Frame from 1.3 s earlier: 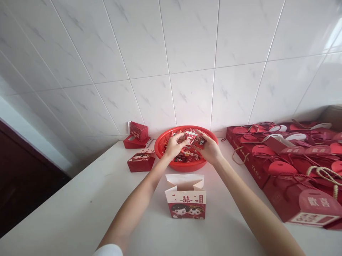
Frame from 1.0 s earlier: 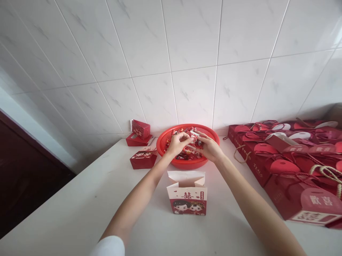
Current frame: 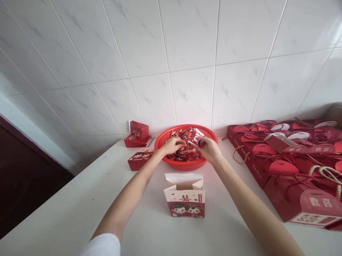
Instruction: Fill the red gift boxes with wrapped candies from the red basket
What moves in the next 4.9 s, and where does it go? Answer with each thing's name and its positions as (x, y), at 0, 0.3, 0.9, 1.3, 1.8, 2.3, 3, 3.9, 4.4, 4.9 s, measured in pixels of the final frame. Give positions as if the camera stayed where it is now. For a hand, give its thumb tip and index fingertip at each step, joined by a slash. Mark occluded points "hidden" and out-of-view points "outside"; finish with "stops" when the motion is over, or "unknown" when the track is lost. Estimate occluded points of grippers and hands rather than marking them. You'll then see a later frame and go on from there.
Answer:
red plastic basket of candies: (186, 148) (186, 148) (186, 148) (186, 148) (186, 147) (185, 145) (188, 141) (190, 134) (189, 140) (188, 135)
handful of red wrapped candies: (197, 140) (197, 141) (197, 141) (197, 141) (195, 142) (192, 149) (193, 155) (204, 138) (203, 136) (200, 142)
left hand: (184, 146)/(186, 145) (184, 147)/(186, 138) (183, 150)/(185, 143) (185, 151)/(185, 145) (182, 156)/(185, 152) (185, 156)/(186, 155) (189, 158)/(193, 146) (190, 150)/(192, 148) (168, 141)/(161, 131) (162, 142)/(160, 133)
right hand: (198, 137)/(201, 137) (197, 137)/(202, 137) (197, 138)/(202, 138) (198, 138)/(201, 138) (195, 141)/(200, 139) (192, 150)/(195, 146) (194, 158)/(192, 153) (203, 139)/(204, 136) (204, 136)/(210, 134) (200, 142)/(203, 139)

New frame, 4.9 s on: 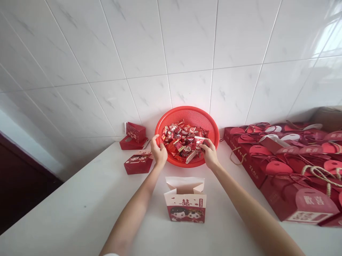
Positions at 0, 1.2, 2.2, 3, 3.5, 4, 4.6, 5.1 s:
red plastic basket of candies: (187, 137) (190, 149) stops
handful of red wrapped candies: (199, 144) (201, 141) (202, 140) (202, 141) (203, 141) (204, 141) (205, 140) (207, 139)
left hand: (160, 144)/(159, 135) (179, 145)/(182, 144) (186, 164)/(193, 156) (185, 140)/(186, 138) (182, 140)/(182, 133) (181, 144)/(185, 140) (187, 147)/(184, 136) (195, 152)/(197, 148)
right hand: (200, 144)/(201, 141) (199, 140)/(206, 140) (198, 140)/(206, 139) (199, 140)/(207, 141) (200, 141)/(207, 140) (200, 140)/(208, 141) (203, 139)/(209, 139) (207, 137)/(209, 138)

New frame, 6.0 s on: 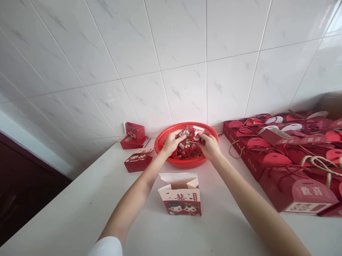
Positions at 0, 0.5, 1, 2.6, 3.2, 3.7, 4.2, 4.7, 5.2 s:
handful of red wrapped candies: (198, 134) (191, 138) (188, 136) (188, 136) (197, 134) (201, 133) stops
left hand: (189, 135)/(189, 131) (188, 137)/(190, 132) (190, 141)/(188, 130) (192, 141)/(191, 130) (186, 139)/(190, 136) (190, 157)/(195, 154) (186, 138)/(187, 138) (183, 157)/(189, 159) unknown
right hand: (196, 132)/(200, 133) (190, 136)/(194, 136) (204, 125)/(198, 127) (192, 140)/(200, 133) (192, 128)/(194, 132) (201, 126)/(201, 129) stops

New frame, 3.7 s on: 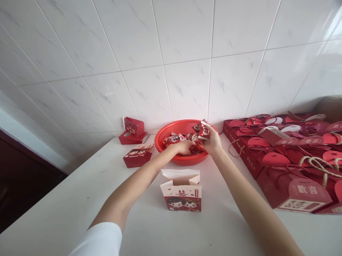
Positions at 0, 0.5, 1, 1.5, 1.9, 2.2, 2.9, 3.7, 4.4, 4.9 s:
handful of red wrapped candies: (203, 131) (204, 131) (203, 132) (204, 131) (204, 132) (204, 132) (203, 132) (198, 132) (194, 136) (193, 133)
left hand: (190, 154)/(195, 151) (187, 136)/(188, 135) (183, 154)/(189, 156) unknown
right hand: (203, 123)/(203, 126) (204, 124)/(203, 126) (203, 124)/(203, 126) (204, 125)/(203, 126) (203, 123)/(203, 126) (203, 124)/(203, 126) (203, 124)/(202, 126) (194, 128)/(194, 128) (189, 131)/(190, 132) (190, 129)/(190, 129)

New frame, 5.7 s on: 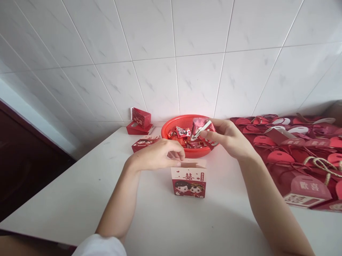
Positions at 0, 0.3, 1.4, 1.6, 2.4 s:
red and cream gift box with cartoon couple: (189, 179) (191, 175) (197, 172) (199, 169) (202, 167)
handful of red wrapped candies: (203, 131) (199, 139) hidden hidden hidden
left hand: (183, 164)/(184, 166) (187, 154)/(188, 161) (195, 164)/(200, 148) (198, 158)/(201, 148) (196, 150)/(200, 147)
right hand: (200, 132)/(199, 134) (197, 141)/(203, 145) (204, 151)/(200, 135) (209, 164)/(203, 139) (216, 146)/(206, 149)

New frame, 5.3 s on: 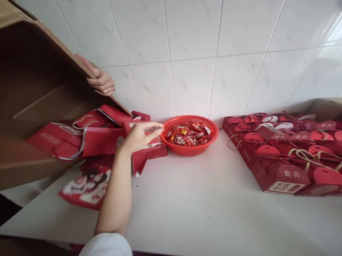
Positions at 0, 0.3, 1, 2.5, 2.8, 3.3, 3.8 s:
plain red gift box with oval window: hidden (149, 140) (150, 145) (194, 173) stops
left hand: (167, 131)/(165, 128) (179, 148)/(182, 145) (153, 143)/(153, 136) (191, 158)/(194, 156) (193, 164)/(194, 150) (196, 146)/(197, 147) (193, 137)/(197, 137)

